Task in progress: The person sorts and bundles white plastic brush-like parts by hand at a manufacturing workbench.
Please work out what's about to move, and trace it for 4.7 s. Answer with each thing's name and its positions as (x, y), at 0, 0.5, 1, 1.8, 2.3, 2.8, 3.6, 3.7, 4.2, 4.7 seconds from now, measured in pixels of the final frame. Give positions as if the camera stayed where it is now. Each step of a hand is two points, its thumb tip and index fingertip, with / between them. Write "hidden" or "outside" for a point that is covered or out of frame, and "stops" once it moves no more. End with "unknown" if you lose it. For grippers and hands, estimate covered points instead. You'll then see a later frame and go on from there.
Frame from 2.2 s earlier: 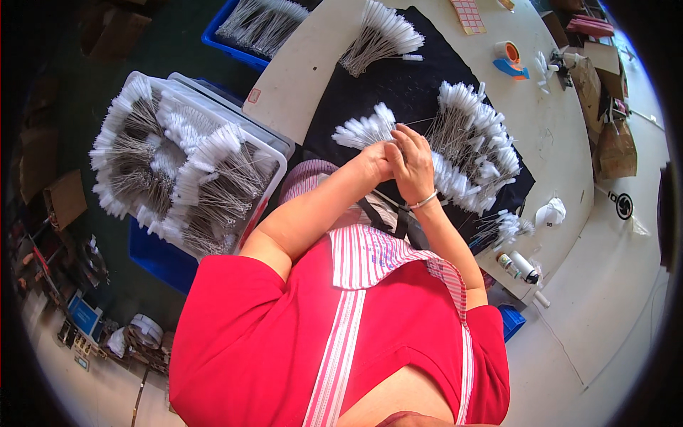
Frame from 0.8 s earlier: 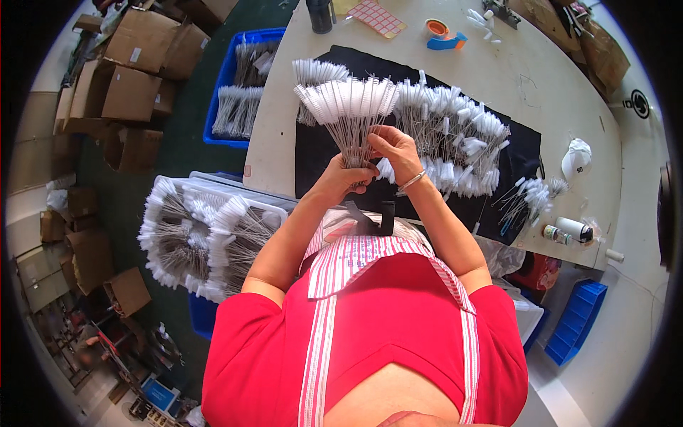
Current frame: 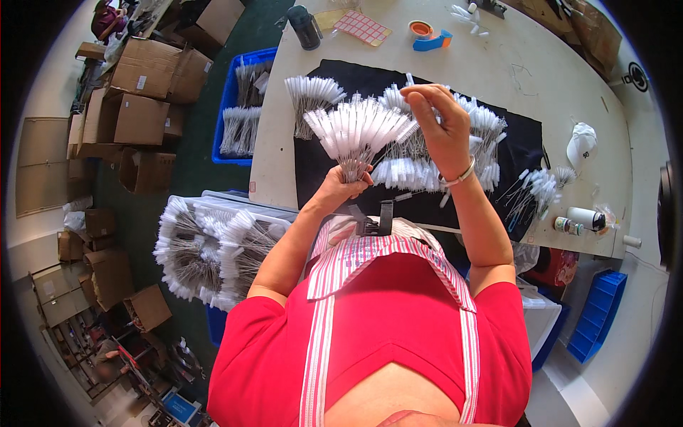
large bundle of white wire brushes: (354, 139) (361, 149) (365, 136) (349, 123) (356, 125) (364, 139) (368, 141) stops
left hand: (365, 185)/(370, 169) (359, 187)/(363, 175) (363, 188)/(369, 172) (366, 176)/(369, 162) (368, 183)/(368, 165) (372, 197)/(376, 180) (373, 197)/(373, 180) (372, 196)/(373, 179) (372, 197)/(375, 180) (367, 192)/(369, 175)
right hand: (410, 99)/(408, 93) (377, 118)/(382, 114) (387, 85)/(394, 97) (384, 175)/(386, 173) (393, 132)/(399, 123) (405, 93)/(406, 105) (366, 99)/(379, 105) (381, 80)/(395, 93) (397, 80)/(397, 79) (440, 54)/(440, 56)

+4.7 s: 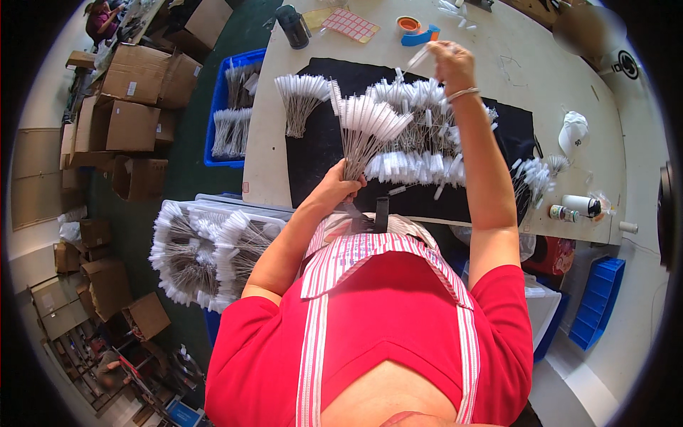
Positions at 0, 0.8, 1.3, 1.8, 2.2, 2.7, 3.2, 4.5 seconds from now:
large bundle of white wire brushes: (364, 132) (357, 140) (347, 137) (357, 144) (355, 136) (360, 124) (386, 118) (361, 140)
few white wire brushes: (420, 57) (386, 88) (419, 47) (430, 37) (438, 30) (463, 190) hidden hidden
left hand: (360, 186)/(362, 169) (355, 180)/(355, 167) (354, 183)/(356, 166) (357, 177)/(354, 168) (358, 179)/(354, 169) (368, 165)/(368, 158) (390, 161)/(384, 155) (355, 190)/(355, 178)
right hand: (428, 46)/(428, 48) (368, 92)/(370, 86) (388, 44)/(380, 44) (315, 110)/(338, 96) (408, 36)/(415, 37) (454, 187)/(455, 197) (476, 147)/(476, 141) (415, 69)/(378, 69)

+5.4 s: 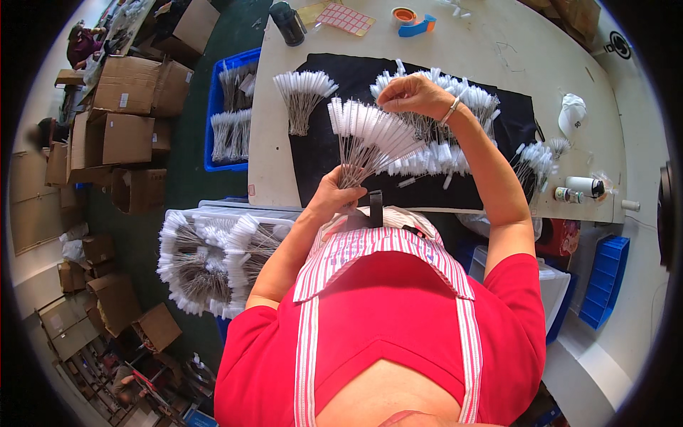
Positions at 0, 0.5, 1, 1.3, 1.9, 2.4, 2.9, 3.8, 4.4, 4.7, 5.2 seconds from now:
large bundle of white wire brushes: (365, 141) (365, 138) (374, 141) (387, 149) (400, 159) (407, 155) (418, 163) (342, 112) (334, 113) (342, 108) (331, 104)
white wire brush: hidden hidden hidden (440, 65) (401, 99) (474, 68) hidden hidden hidden hidden hidden
white wire brush: hidden hidden hidden hidden (380, 123) (369, 62) hidden hidden hidden hidden hidden
left hand: (364, 191)/(360, 175) (363, 196)/(363, 177) (368, 194)/(367, 174) (372, 198)/(371, 181) (382, 206)/(385, 188) (384, 200)/(386, 182) (395, 205)/(399, 186) (362, 149)/(353, 145) (340, 141)/(344, 144) (348, 138)/(349, 139) (344, 132)/(329, 135)
right hand: (386, 107)/(381, 104) (385, 95)/(383, 95) (391, 105)/(391, 108) (451, 46)/(444, 49) (386, 112)/(383, 109) (476, 40)/(467, 45) (419, 87)/(423, 103) (362, 127)/(357, 120) (356, 129)/(352, 120) (355, 123)/(353, 124) (352, 119)/(353, 117)

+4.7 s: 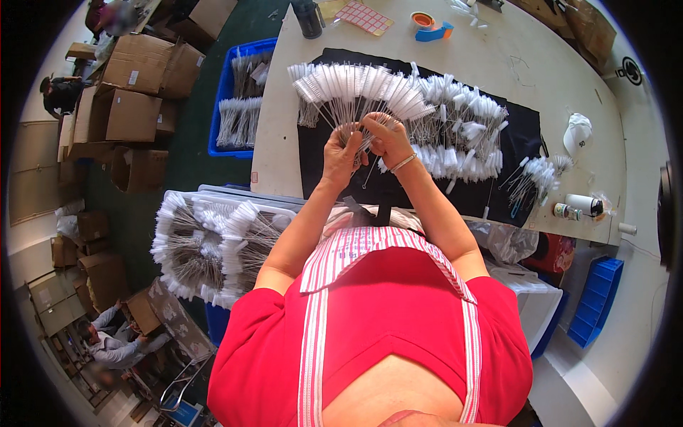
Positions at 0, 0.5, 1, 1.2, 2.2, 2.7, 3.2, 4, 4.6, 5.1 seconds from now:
large bundle of white wire brushes: (356, 102) (346, 97) (345, 103) (339, 105) (353, 114) (408, 123) (415, 108) (396, 103) (365, 107) (361, 120)
white wire brush: hidden hidden hidden (371, 142) (448, 82) (508, 184) hidden hidden hidden hidden
left hand: (359, 132)/(359, 134) (356, 126)/(341, 128) (358, 135)/(342, 136) (354, 136)/(339, 136) (366, 144)/(351, 141) (398, 156)/(390, 146) (415, 144)/(402, 134) (393, 134)/(382, 139) (365, 136)/(356, 138) (361, 160)/(363, 165)
right hand: (367, 119)/(365, 119) (365, 114)/(366, 112) (374, 119)/(374, 123) (405, 112)/(398, 119) (434, 91)/(432, 92) (524, 162)/(523, 166) (535, 160)/(536, 165) (404, 119)/(395, 111) (369, 119)/(366, 117) (351, 139)/(343, 128)

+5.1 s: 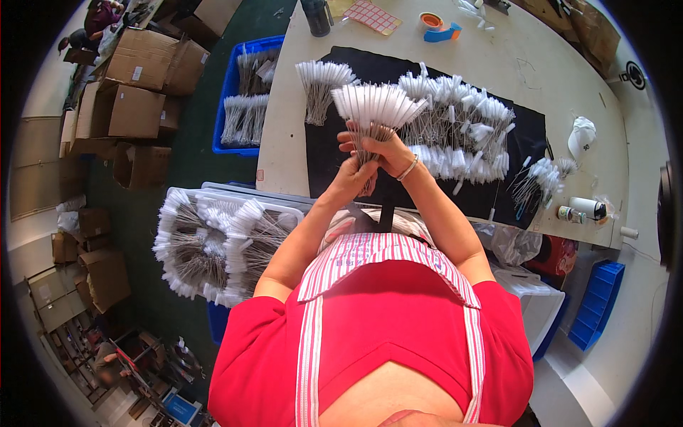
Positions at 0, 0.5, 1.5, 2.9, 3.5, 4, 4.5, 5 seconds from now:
large bundle of white wire brushes: (374, 117) (349, 129) (326, 87) (314, 100) (325, 153) (318, 157) (296, 167) (231, 208)
left hand: (372, 158)/(373, 163) (359, 158)/(358, 165) (335, 101)/(306, 93) (327, 108)/(332, 110) (333, 129)/(345, 128) (328, 133)/(334, 133) (306, 178)/(303, 171) (257, 212)/(247, 207)
right hand: (363, 136)/(355, 125) (361, 146)/(348, 156) (346, 99)/(346, 103) (326, 122)/(325, 120) (315, 131)/(328, 135) (309, 143)/(311, 132) (317, 198)/(294, 161) (260, 227)/(247, 212)

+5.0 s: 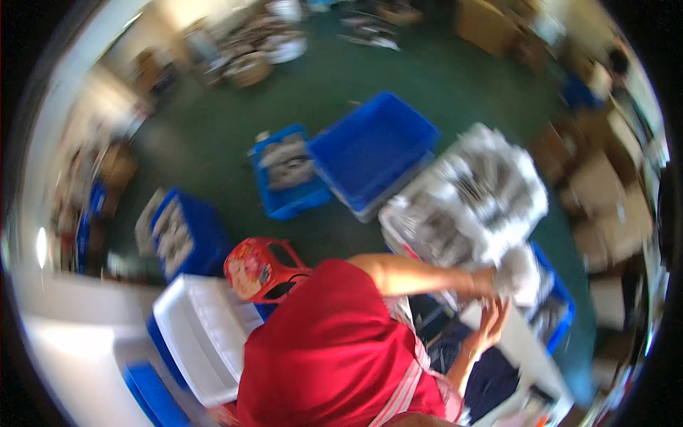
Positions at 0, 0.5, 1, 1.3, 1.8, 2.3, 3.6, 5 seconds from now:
large bundle of white wire brushes: (512, 278) (517, 212) (514, 214) (511, 219) (507, 222) (501, 223) (491, 216) (508, 244)
white plastic bin of brushes: (465, 208) (465, 208) (465, 208) (465, 208) (465, 208) (465, 208) (476, 211) (488, 233)
left hand: (496, 300)/(501, 285) (502, 211)/(509, 196) (497, 227)/(511, 195) (495, 234)/(506, 200) (493, 240)/(502, 203) (487, 234)/(492, 205) (477, 224)/(488, 200) (520, 261)/(527, 241)
right hand: (494, 310)/(505, 298) (476, 299)/(477, 296) (475, 294)/(472, 291) (475, 289)/(472, 287) (474, 283)/(470, 282) (473, 288)/(468, 287) (511, 238)/(513, 235) (430, 380)/(429, 376)

